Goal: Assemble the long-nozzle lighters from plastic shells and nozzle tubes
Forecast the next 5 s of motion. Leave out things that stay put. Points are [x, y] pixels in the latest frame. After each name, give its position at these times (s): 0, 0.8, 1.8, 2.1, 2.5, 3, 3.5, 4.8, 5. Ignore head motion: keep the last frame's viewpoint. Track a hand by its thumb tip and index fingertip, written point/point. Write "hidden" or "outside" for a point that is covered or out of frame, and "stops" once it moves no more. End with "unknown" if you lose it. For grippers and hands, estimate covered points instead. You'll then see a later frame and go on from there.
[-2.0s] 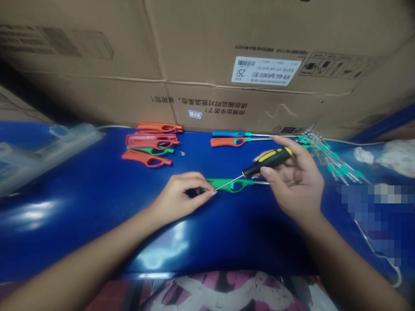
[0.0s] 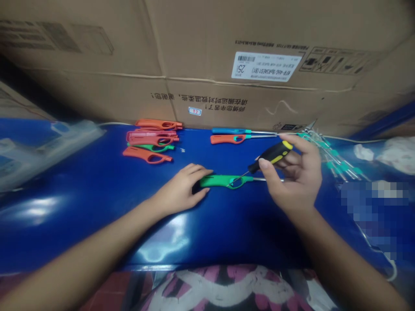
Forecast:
black and yellow screwdriver: [263, 162] [245, 178] [233, 178] [233, 179] [237, 171] [238, 180] [232, 177] [234, 187] [233, 183]
green long-nozzle lighter: [227, 181] [233, 191] stops
left hand: [210, 189]/[216, 174] [222, 203]/[230, 190] [225, 203]/[230, 191] stops
right hand: [260, 163]/[281, 136] [238, 186]/[256, 156] [241, 179]/[223, 156] [232, 179]/[218, 158] [245, 170]/[230, 149] [229, 183]/[223, 162] [240, 178]/[220, 164] [236, 188]/[224, 172] [240, 184]/[226, 170]

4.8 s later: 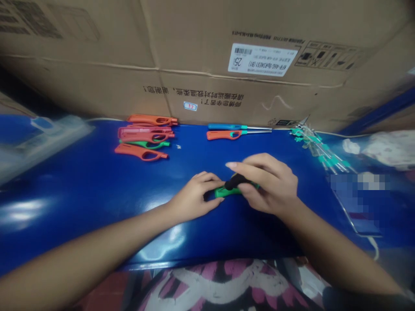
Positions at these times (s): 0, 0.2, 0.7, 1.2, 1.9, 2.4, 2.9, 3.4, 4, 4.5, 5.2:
black and yellow screwdriver: [234, 181] [234, 177] [236, 180] [233, 176] [234, 173] [232, 179] [234, 179] [228, 181] [230, 188] [236, 188] [262, 163]
green long-nozzle lighter: [232, 190] [234, 189] [230, 191] [233, 188] [233, 189] [230, 190] [230, 192] [229, 191] [230, 191] [231, 190] [236, 163]
left hand: [223, 198]/[229, 190] [223, 198]/[229, 189] [223, 198]/[228, 189] [223, 198]/[227, 190] [224, 198]/[228, 189] [223, 197]/[227, 191] [224, 198]/[227, 192] [224, 197]/[227, 192] [224, 197]/[227, 192] [225, 198]/[226, 193] [222, 164]/[225, 160]
right hand: [236, 182]/[224, 166] [240, 178]/[226, 164] [233, 183]/[224, 164] [235, 180]/[222, 162] [241, 176]/[226, 163] [230, 187]/[222, 169] [231, 184]/[225, 173] [233, 186]/[215, 170] [234, 187]/[217, 177] [234, 187]/[222, 173] [277, 142]/[274, 151]

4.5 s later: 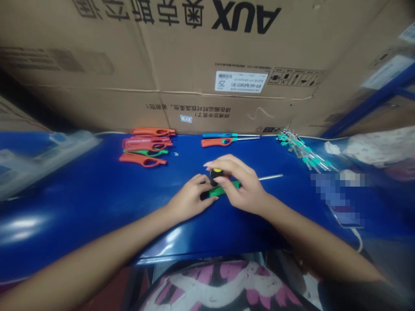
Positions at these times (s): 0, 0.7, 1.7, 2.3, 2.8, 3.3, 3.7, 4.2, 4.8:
black and yellow screwdriver: [216, 176] [246, 163] [247, 166] [260, 150] [280, 148] [279, 152] [278, 156] [276, 160] [276, 160]
green long-nozzle lighter: [223, 189] [228, 166] [224, 134] stops
orange plastic shell half: [143, 160] [143, 160] [143, 160] [143, 160] [143, 160] [145, 161] [157, 168] [220, 179] [222, 183]
orange plastic shell half: [143, 162] [143, 162] [143, 162] [143, 162] [143, 162] [145, 163] [157, 170] [220, 181] [223, 189]
left hand: [218, 196]/[219, 192] [215, 168]/[217, 163] [212, 136]/[215, 131] [205, 151]/[208, 148] [153, 163]/[158, 155] [137, 167]/[149, 153] [148, 176]/[157, 170] [217, 186]/[222, 178] [211, 187]/[212, 173]
right hand: [219, 180]/[208, 168] [257, 145]/[258, 153] [253, 150]/[256, 153] [262, 144]/[266, 147] [276, 156]/[273, 146] [283, 167]/[279, 155] [267, 155]/[265, 146] [226, 190]/[228, 183] [230, 187]/[232, 181]

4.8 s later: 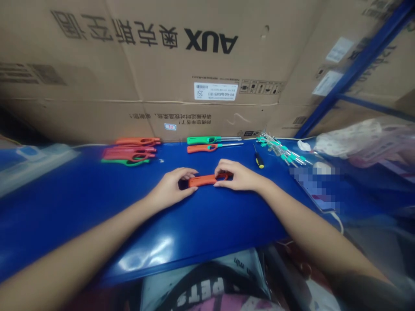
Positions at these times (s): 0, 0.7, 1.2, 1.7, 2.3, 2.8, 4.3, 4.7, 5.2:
black and yellow screwdriver: [257, 158] [257, 158] [257, 158] [257, 154] [256, 148] [258, 153] stops
orange plastic shell half: [206, 179] [201, 178] [203, 176] [196, 172] stops
orange plastic shell half: [206, 182] [203, 192] [205, 192] [208, 187] [208, 187] [208, 187] [208, 187] [208, 187] [197, 183]
left hand: [197, 187]/[198, 174] [195, 185]/[198, 174] [196, 189]/[203, 177] [194, 189]/[204, 183] [200, 195]/[204, 189] [199, 195]/[205, 186] [197, 191]/[194, 187] [194, 188]/[196, 185] [194, 188]/[198, 177]
right hand: [215, 186]/[217, 180] [214, 182]/[219, 188] [218, 186]/[214, 182] [244, 154]/[246, 152] [258, 151]/[258, 150] [277, 152]/[281, 149] [216, 177]/[218, 178] [212, 182]/[219, 186] [215, 176]/[221, 183]

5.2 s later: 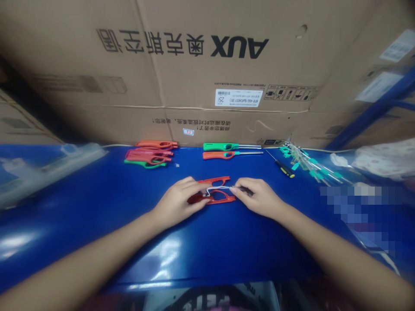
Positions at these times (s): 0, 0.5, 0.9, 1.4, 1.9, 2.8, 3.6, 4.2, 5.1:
metal nozzle tube with wires: [237, 188] [237, 189] [236, 194] [238, 194] [235, 192] [236, 194] [236, 198] [236, 197] [234, 201]
left hand: [208, 200]/[214, 188] [206, 198]/[215, 191] [206, 193]/[210, 188] [206, 196]/[214, 189] [204, 193]/[213, 186] [206, 195]/[214, 190] [208, 198]/[213, 195] [207, 197]/[211, 196] [206, 197]/[209, 198]
right hand: [231, 189]/[237, 196] [235, 194]/[232, 192] [236, 196]/[233, 196] [238, 197]/[233, 195] [240, 195]/[226, 194] [238, 200]/[231, 197] [233, 202]/[231, 198] [237, 199]/[229, 200] [233, 201]/[232, 204]

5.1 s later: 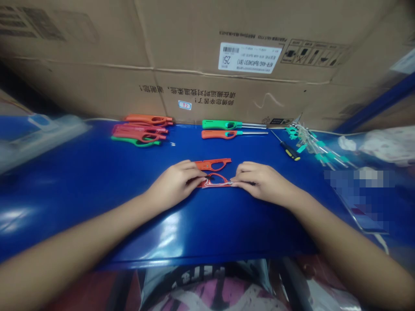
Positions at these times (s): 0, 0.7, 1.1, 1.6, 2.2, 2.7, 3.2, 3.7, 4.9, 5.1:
metal nozzle tube with wires: [235, 183] [235, 182] [235, 183] [235, 183] [240, 181] [240, 179] [255, 178] [252, 180] stops
left hand: [205, 179]/[208, 180] [206, 180]/[209, 179] [206, 181]/[209, 183] [204, 183]/[203, 185] [205, 187]/[212, 180] [206, 188]/[212, 182] [209, 189]/[216, 184] [208, 190]/[217, 182] [204, 189]/[220, 186] [204, 189]/[220, 186]
right hand: [234, 184]/[232, 186] [231, 181]/[234, 185] [232, 181]/[235, 185] [232, 182]/[234, 185] [236, 180]/[240, 183] [234, 177]/[234, 178] [227, 180]/[225, 185] stops

